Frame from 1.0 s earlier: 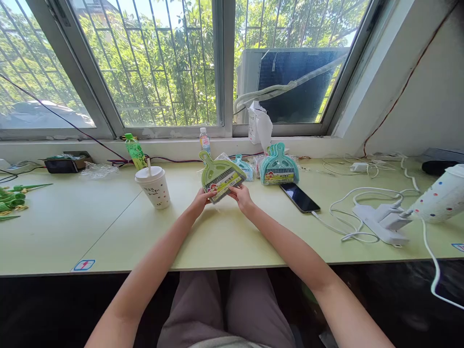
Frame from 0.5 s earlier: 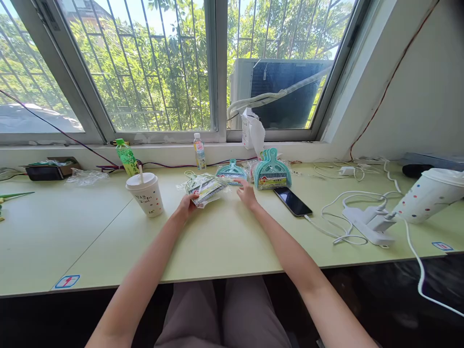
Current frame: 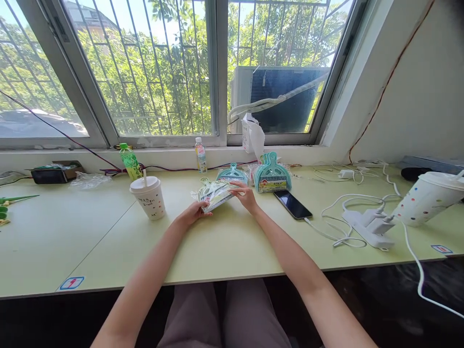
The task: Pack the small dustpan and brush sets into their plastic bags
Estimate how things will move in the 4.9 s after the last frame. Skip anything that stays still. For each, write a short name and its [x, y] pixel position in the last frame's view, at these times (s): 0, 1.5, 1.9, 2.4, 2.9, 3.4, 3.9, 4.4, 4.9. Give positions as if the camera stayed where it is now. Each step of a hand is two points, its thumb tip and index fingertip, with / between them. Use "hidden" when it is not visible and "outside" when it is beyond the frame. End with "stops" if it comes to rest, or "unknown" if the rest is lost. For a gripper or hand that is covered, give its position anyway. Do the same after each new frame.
green dustpan and brush set in a clear bag: [215, 194] [220, 188] [221, 190] [220, 190] [222, 188] [231, 183] [282, 176] [278, 177] [276, 176]
left hand: [210, 204]/[211, 199] [209, 198]/[208, 200] [211, 199]/[210, 201] [212, 199]/[210, 201] [215, 203]/[211, 202] [215, 201]/[216, 198] [217, 203]/[219, 205] stops
right hand: [231, 191]/[228, 190] [231, 196]/[235, 188] [231, 196]/[235, 189] [231, 197]/[235, 189] [234, 196]/[237, 186] unknown

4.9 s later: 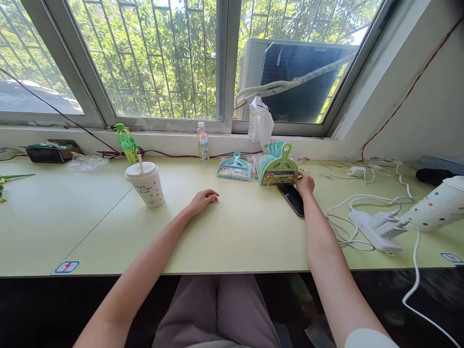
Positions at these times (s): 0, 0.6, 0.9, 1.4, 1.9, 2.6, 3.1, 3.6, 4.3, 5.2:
teal dustpan: [235, 167] [235, 167] [232, 167] [223, 180] [226, 188] [214, 188] [214, 181] [223, 187] [233, 192] [234, 179]
small teal brush: [235, 166] [235, 166] [233, 165] [225, 178] [226, 185] [214, 184] [213, 178] [220, 186] [231, 191] [231, 177]
colorful paper label card: [233, 174] [233, 174] [229, 173] [222, 191] [225, 195] [214, 200] [220, 192] [234, 192] [249, 193] [245, 186]
clear plastic bag: [235, 168] [235, 168] [232, 167] [223, 181] [226, 188] [214, 189] [214, 183] [220, 188] [217, 196] [196, 173]
left hand: [217, 195]/[219, 197] [217, 196]/[220, 198] [217, 197]/[219, 198] [212, 193]/[216, 194] [212, 191]/[211, 185] [208, 185]/[208, 185] [205, 186]/[205, 179] [198, 179]/[207, 184] [201, 180]/[204, 184] [191, 179]/[184, 173]
right hand: [290, 174]/[295, 175] [280, 172]/[280, 160] [232, 184]/[233, 173] [232, 191]/[229, 189] [239, 191]/[242, 181] [224, 196]/[221, 195] [229, 189]/[232, 186] [233, 187]/[237, 181] [244, 187]/[243, 180] [244, 180]/[247, 175]

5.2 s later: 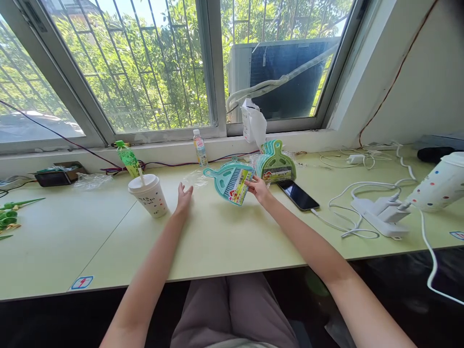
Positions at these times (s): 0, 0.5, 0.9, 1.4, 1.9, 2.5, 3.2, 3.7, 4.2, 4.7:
teal dustpan: [231, 182] [215, 191] [229, 207] [228, 213] [229, 210] [219, 209] [217, 207] [227, 209] [240, 217] [242, 216]
small teal brush: [229, 180] [215, 190] [227, 205] [227, 211] [252, 199] [252, 201] [255, 204] [250, 198] [242, 214] [242, 214]
colorful paper label card: [241, 188] [248, 195] [265, 204] stops
left hand: [192, 186]/[185, 181] [202, 185]/[208, 189] [219, 193]/[222, 192] [221, 193]/[226, 191] [218, 191]/[223, 192] [206, 194]/[207, 199] [202, 197]/[202, 199] [213, 200]/[213, 205] [214, 201]/[218, 191] [215, 203]/[222, 196]
right hand: [243, 181]/[246, 176] [247, 190]/[241, 185] [228, 191]/[226, 189] [225, 193]/[229, 197] [242, 178]/[240, 191] [248, 190]/[253, 191] [246, 196]/[250, 194] [241, 186]/[245, 185] [232, 204]/[235, 201] [230, 206]/[233, 203]

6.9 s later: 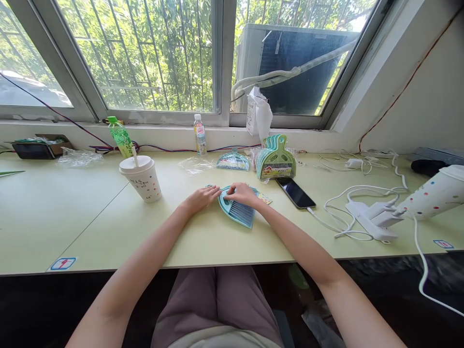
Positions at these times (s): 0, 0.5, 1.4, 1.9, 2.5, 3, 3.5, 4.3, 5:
teal dustpan: [236, 207] [236, 207] [235, 211] [234, 210] [225, 187] [217, 183] stops
small teal brush: [238, 207] [237, 207] [237, 210] [235, 209] [225, 186] [217, 181] stops
colorful paper label card: [265, 198] [265, 198] [265, 198] [265, 198] [265, 198] [252, 200] [240, 198] stops
left hand: [212, 195]/[220, 193] [211, 195]/[220, 192] [211, 194]/[218, 192] [212, 191]/[221, 186] [220, 190]/[220, 179] [209, 182]/[208, 178] [211, 182]/[210, 179] stops
right hand: [225, 198]/[228, 197] [225, 198]/[229, 197] [224, 199]/[228, 199] [223, 198]/[228, 198] [241, 178]/[234, 178] [242, 188]/[238, 185] [242, 188]/[241, 187] [242, 185]/[243, 182] [235, 179]/[237, 183]

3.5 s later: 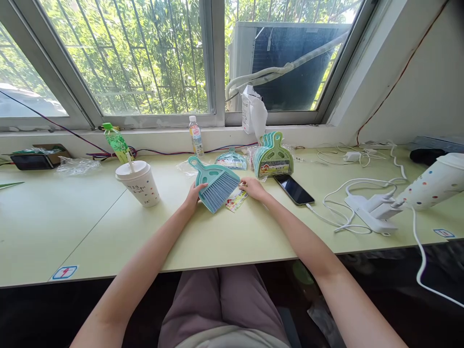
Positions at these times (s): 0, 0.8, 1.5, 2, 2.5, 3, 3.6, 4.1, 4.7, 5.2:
teal dustpan: [216, 185] [215, 185] [214, 185] [217, 185] [216, 183] [214, 180] [220, 178] [223, 178] stops
small teal brush: [216, 183] [215, 183] [214, 183] [217, 182] [214, 180] [213, 177] [218, 176] [221, 175] stops
colorful paper label card: [236, 198] [237, 196] [232, 198] [224, 195] [223, 190] [224, 187] [230, 182] stops
clear plastic bag: [186, 168] [186, 168] [186, 168] [186, 168] [186, 168] [186, 168] [186, 168] [186, 169] [192, 177] [188, 181]
left hand: [208, 184]/[207, 180] [209, 183]/[208, 179] [211, 185]/[208, 180] [219, 193]/[217, 182] [217, 192]/[213, 178] [214, 187]/[211, 178] [203, 184]/[205, 180] [200, 188]/[201, 181] [192, 192]/[205, 188] [202, 189]/[202, 182]
right hand: [241, 188]/[239, 186] [240, 184]/[241, 182] [232, 179]/[234, 183] [229, 178]/[232, 181] [236, 173]/[240, 168] [224, 186]/[226, 183] [230, 183]/[232, 180] stops

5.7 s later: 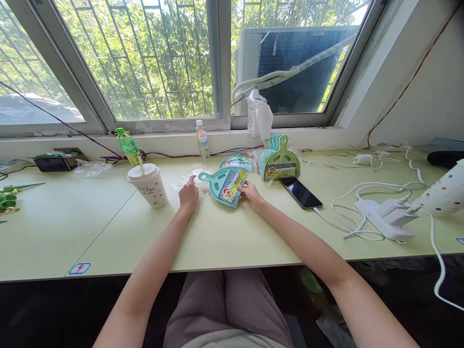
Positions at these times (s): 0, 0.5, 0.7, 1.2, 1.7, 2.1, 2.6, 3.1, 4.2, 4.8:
clear plastic bag: [188, 182] [193, 169] [196, 168] [188, 169] [198, 166] [204, 173] [207, 176] [212, 174] [217, 175] [222, 179]
left hand: [193, 188]/[195, 177] [186, 182]/[184, 172] [193, 182]/[191, 169] [203, 183]/[205, 169] [192, 175]/[188, 174] [214, 184]/[215, 181] [216, 185]/[221, 184] [220, 189]/[222, 187] [221, 192]/[225, 191] [228, 194]/[207, 173]

